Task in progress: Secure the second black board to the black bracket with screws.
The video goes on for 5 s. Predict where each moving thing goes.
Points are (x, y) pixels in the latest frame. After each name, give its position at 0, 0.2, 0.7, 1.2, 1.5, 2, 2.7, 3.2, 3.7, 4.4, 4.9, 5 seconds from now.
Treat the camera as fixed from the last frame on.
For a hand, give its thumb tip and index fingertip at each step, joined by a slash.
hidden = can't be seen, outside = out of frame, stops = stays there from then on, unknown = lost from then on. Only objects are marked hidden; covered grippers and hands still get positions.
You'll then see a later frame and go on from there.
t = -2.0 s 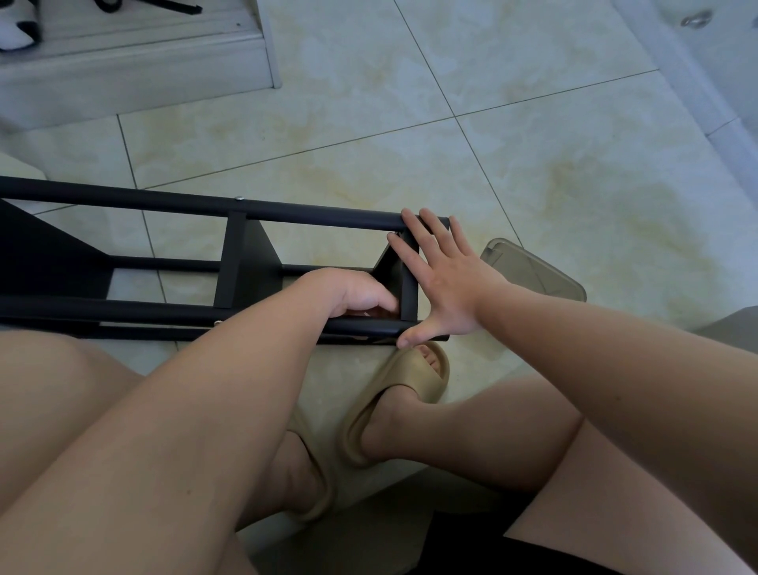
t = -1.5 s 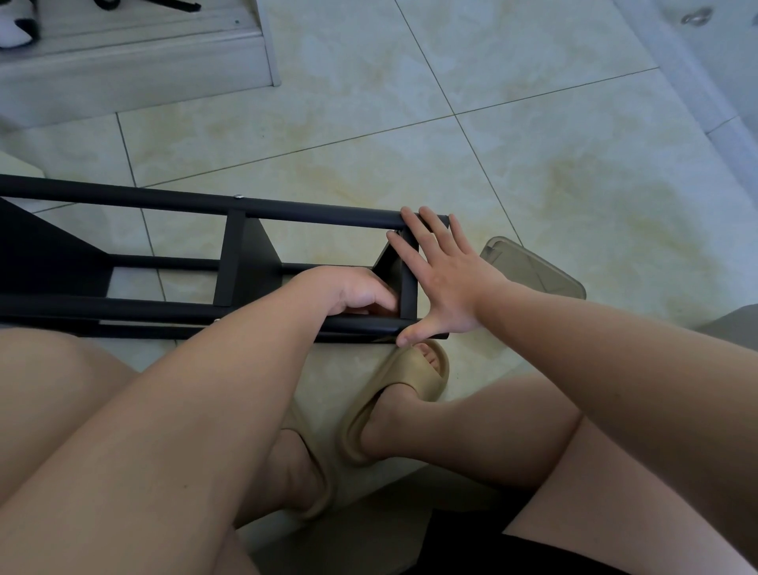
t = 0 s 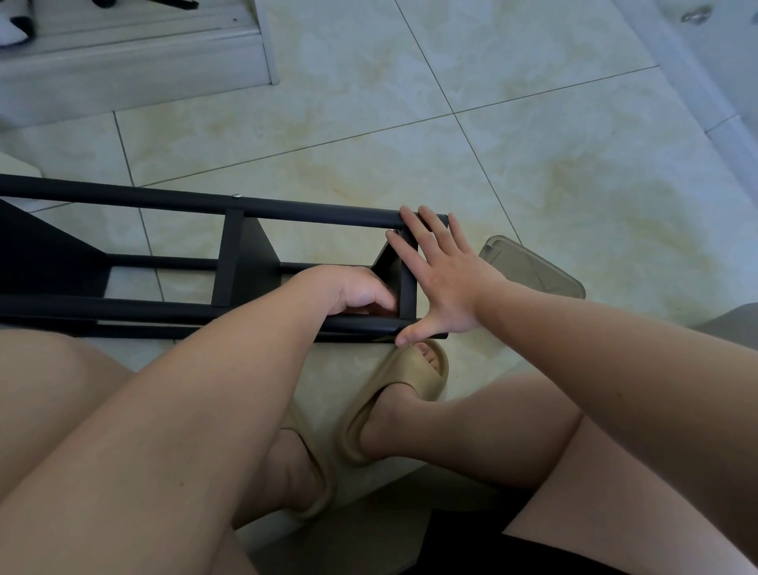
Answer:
black shelf rack frame with boards: (243, 262) (243, 262) (272, 293) (234, 260) (194, 182) (226, 192) (237, 184) stops
long silver screw: hidden hidden hidden hidden hidden hidden hidden hidden hidden hidden (433, 220) (411, 217)
left hand: (392, 315)/(396, 318) (391, 314)/(402, 316) (354, 212)/(352, 193) (321, 189)/(292, 186) (287, 214)/(275, 209) (304, 242)/(302, 234) (373, 221)/(371, 208) (475, 278)/(484, 269) (470, 296)/(474, 297) (469, 287)/(480, 279) (365, 182)/(363, 183) (356, 186)/(353, 191)
right hand: (392, 339)/(393, 227) (393, 340)/(394, 227) (411, 250)/(408, 194) (385, 218)/(394, 169) (358, 195)/(362, 161) (367, 229)/(366, 180) (434, 233)/(430, 206) (531, 278)/(519, 280) (532, 320)/(521, 322) (527, 292)/(525, 286) (436, 219)/(438, 217) (419, 219)/(418, 217)

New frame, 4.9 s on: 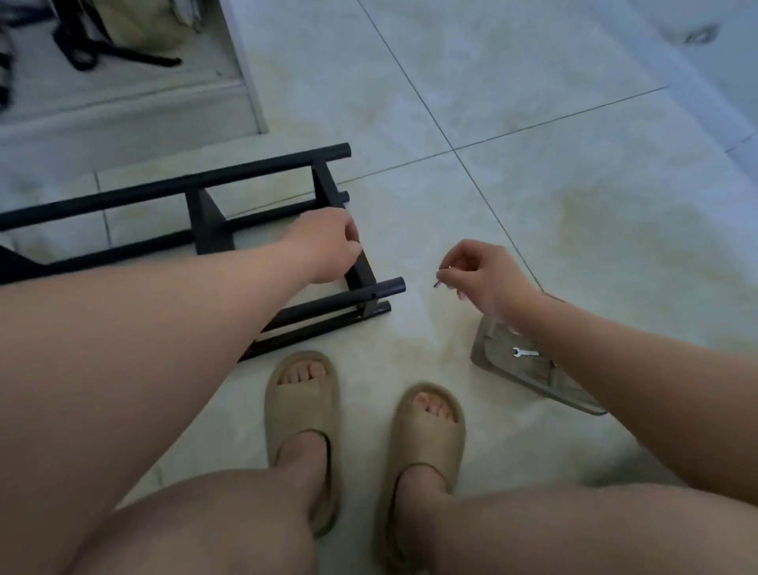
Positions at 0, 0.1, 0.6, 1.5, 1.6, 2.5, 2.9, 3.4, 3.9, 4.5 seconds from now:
black shelf rack frame with boards: (213, 235) (213, 235) (214, 253) (216, 254) (216, 254) stops
long silver screw: (439, 281) (414, 277) (384, 290) (380, 298) (378, 301) stops
left hand: (357, 241)/(355, 241) (348, 245)/(345, 250) (367, 262)/(361, 287) (373, 270)/(365, 296) (373, 269)/(365, 296) (371, 271)/(364, 297) (369, 272)/(362, 292) (371, 272)/(366, 295) stops
right hand: (444, 278)/(446, 277) (423, 279)/(422, 278) (396, 297)/(397, 295) (388, 311)/(387, 306) (387, 314)/(386, 308) (373, 302)/(385, 305) (369, 297)/(378, 283) (370, 297)/(380, 285) (371, 303)/(380, 290) (376, 303)/(384, 294)

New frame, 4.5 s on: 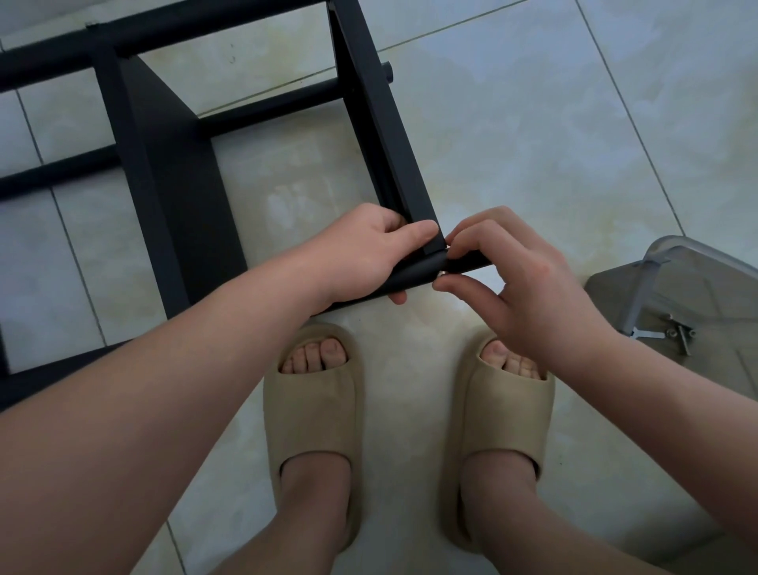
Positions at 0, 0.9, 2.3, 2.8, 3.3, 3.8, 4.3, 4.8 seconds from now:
black shelf rack frame with boards: (171, 187) (170, 187) (186, 190) stops
left hand: (435, 221)/(417, 265) (433, 230)/(408, 256) (644, 393)/(625, 366) (644, 386)/(624, 366) (671, 250)/(666, 292) (449, 201)/(488, 194) (381, 218)/(406, 204) (407, 260)/(432, 259)
right hand: (443, 276)/(458, 260) (439, 275)/(455, 257) (716, 364)/(690, 338) (693, 347)/(680, 344) (733, 292)/outside (529, 192)/(522, 179) (424, 279)/(410, 148) (427, 301)/(385, 163)

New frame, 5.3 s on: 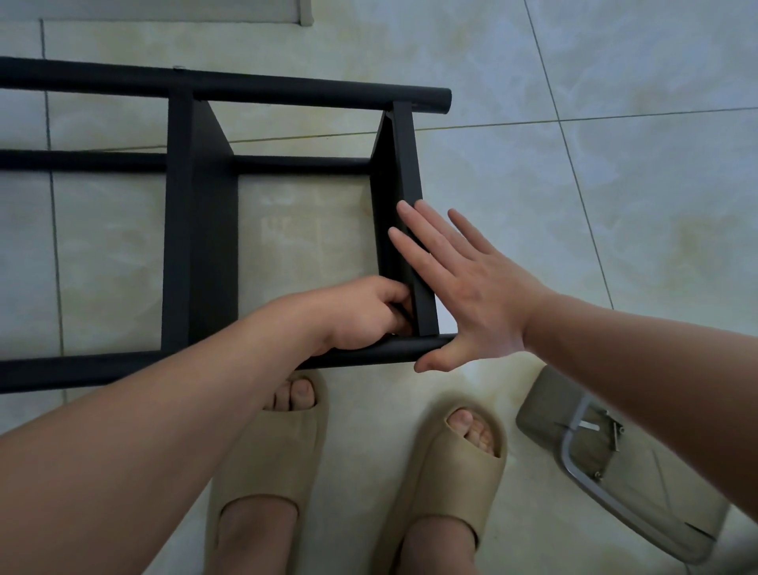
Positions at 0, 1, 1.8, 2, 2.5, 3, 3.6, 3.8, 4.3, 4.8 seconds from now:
left hand: (396, 323)/(418, 328) (403, 326)/(417, 328) (402, 319)/(405, 328) (405, 320)/(406, 326) (402, 324)/(405, 332) (400, 326)/(402, 333) (411, 328)/(425, 336) (413, 328)/(423, 335) (414, 328)/(426, 335) (408, 331)/(427, 335)
right hand: (407, 362)/(397, 226) (408, 362)/(403, 241) (408, 361)/(400, 239) (408, 361)/(400, 238) (407, 359)/(399, 227) stops

